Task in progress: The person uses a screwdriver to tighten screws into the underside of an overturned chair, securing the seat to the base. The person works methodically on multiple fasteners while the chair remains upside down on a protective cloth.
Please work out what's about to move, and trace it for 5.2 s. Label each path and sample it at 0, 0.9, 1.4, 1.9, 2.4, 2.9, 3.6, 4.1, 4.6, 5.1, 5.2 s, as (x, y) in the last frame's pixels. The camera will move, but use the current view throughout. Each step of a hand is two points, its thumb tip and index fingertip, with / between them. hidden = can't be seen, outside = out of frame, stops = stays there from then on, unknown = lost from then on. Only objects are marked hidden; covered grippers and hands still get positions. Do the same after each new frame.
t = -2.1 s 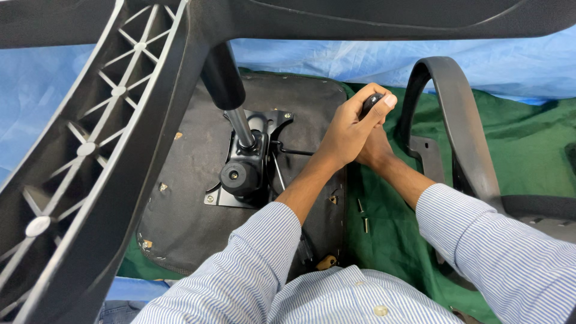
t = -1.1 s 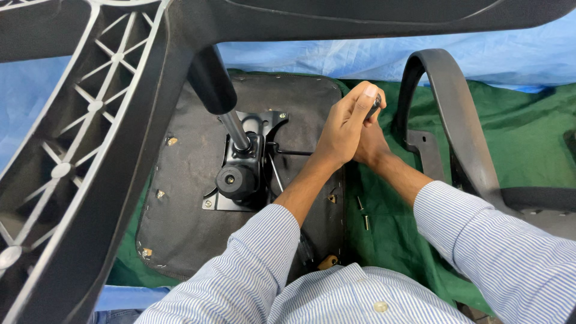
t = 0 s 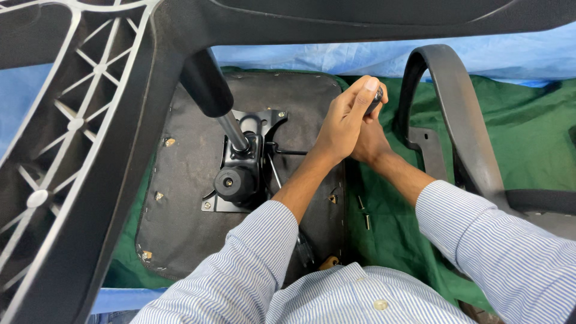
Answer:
black-handled screwdriver: (373, 102) (361, 98) (351, 96) (355, 104) (358, 116) (354, 115) (348, 117) (350, 121) (351, 119) (347, 135) (347, 130)
left hand: (371, 83)/(382, 106) (388, 89)/(375, 87) (352, 71)/(368, 78) (363, 88)/(371, 74) (356, 128)/(344, 105) (328, 150)/(332, 140) (337, 153)/(333, 145) (337, 153)/(334, 146) (337, 152)/(334, 144) stops
right hand: (342, 133)/(340, 120) (335, 131)/(339, 119) (333, 138)/(341, 134) (352, 116)/(360, 91) (358, 98)/(363, 100) (352, 103)/(361, 98) (362, 124)/(345, 119) (344, 114)/(364, 104) (368, 123)/(349, 119) (341, 122)/(351, 106) (342, 119)/(344, 99)

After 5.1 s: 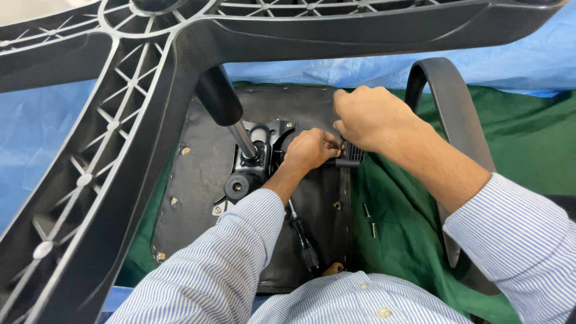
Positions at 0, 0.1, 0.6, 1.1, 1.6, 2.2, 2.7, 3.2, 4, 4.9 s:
black-handled screwdriver: (346, 140) (345, 135) (344, 113) (344, 120) (351, 120) (348, 116) (341, 111) (344, 109) (346, 100) (342, 99)
left hand: (338, 154)/(340, 146) (338, 154)/(339, 146) (337, 156)/(336, 148) (337, 156)/(337, 148) (338, 156)/(339, 145) (337, 157)/(336, 148) (337, 152)/(339, 146) (342, 139)/(341, 133) (337, 140)/(334, 134) (356, 94)/(354, 81)
right hand: (339, 127)/(349, 112) (341, 125)/(343, 106) (350, 119)/(338, 106) (343, 123)/(342, 111) (358, 130)/(352, 119) (355, 126)/(345, 110) (330, 125)/(330, 100) (332, 121)/(340, 84) (332, 123)/(338, 115) (340, 148)/(345, 142)

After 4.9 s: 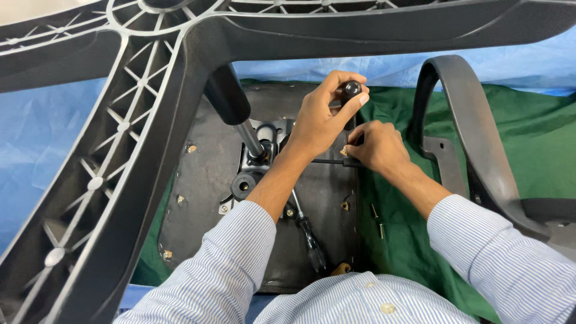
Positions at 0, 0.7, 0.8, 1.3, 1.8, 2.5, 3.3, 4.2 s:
black-handled screwdriver: (350, 101) (349, 103) (353, 110) (363, 103) (344, 98) (348, 97) (363, 101) (372, 102)
left hand: (365, 96)/(363, 83) (359, 94)/(367, 81) (350, 87)/(370, 81) (382, 100)/(378, 91) (362, 82)/(355, 85) (365, 86)/(363, 82) (364, 83)/(379, 86) (366, 85)/(387, 84)
right hand: (348, 151)/(352, 145) (344, 148)/(355, 144) (345, 149)/(352, 146) (344, 141)/(353, 127) (344, 149)/(353, 147) (344, 149)/(351, 146) (344, 140)/(353, 133) (353, 138)/(358, 128)

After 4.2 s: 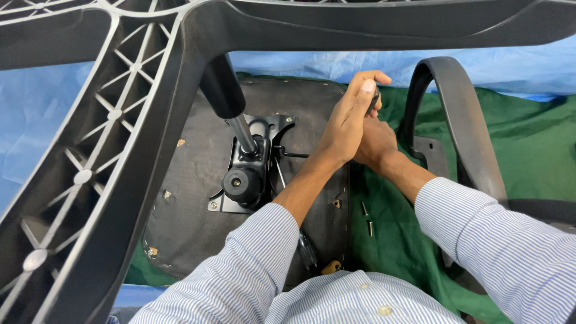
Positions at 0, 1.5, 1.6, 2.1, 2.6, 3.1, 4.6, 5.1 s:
black-handled screwdriver: (372, 102) (360, 101) (362, 100) (364, 100) (373, 96) (366, 94) (360, 88) (354, 89)
left hand: (369, 83)/(390, 84) (375, 94)/(373, 87) (379, 94)/(375, 87) (383, 93)/(369, 88) (369, 78)/(386, 80) (384, 88)/(378, 78) (381, 77)/(379, 82) (368, 72)/(373, 83)
right hand: (348, 138)/(354, 128) (348, 140)/(354, 133) (345, 139)/(350, 124) (349, 140)/(353, 121) (349, 142)/(354, 133) (349, 139)/(353, 126) (337, 142)/(351, 132) (342, 142)/(351, 133)

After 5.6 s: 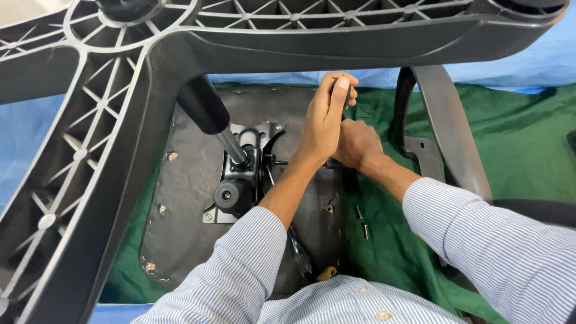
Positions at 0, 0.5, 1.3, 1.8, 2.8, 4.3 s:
black-handled screwdriver: (347, 99) (335, 94) (349, 102) (344, 108) (344, 109) (339, 128)
left hand: (343, 82)/(354, 86) (355, 82)/(348, 83) (351, 74)/(363, 85) (344, 79)/(359, 81) (342, 83)/(357, 79) (350, 134)/(337, 148)
right hand: (327, 148)/(338, 141) (325, 147)/(341, 143) (332, 148)/(346, 147) (333, 149)/(337, 148) (333, 147)/(338, 142) (330, 110)/(353, 113)

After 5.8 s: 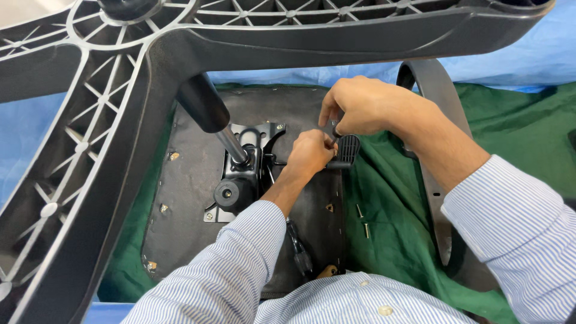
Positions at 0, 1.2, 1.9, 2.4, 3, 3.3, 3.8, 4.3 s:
black-handled screwdriver: (335, 128) (342, 129) (341, 116) (343, 124) (338, 127) stops
right hand: (350, 129)/(328, 122) (337, 119)/(364, 119) (350, 131)/(339, 113) (341, 111)/(351, 111) (341, 113)/(342, 112) (341, 112)/(342, 109) (335, 114)/(338, 109) (336, 111)/(338, 107)

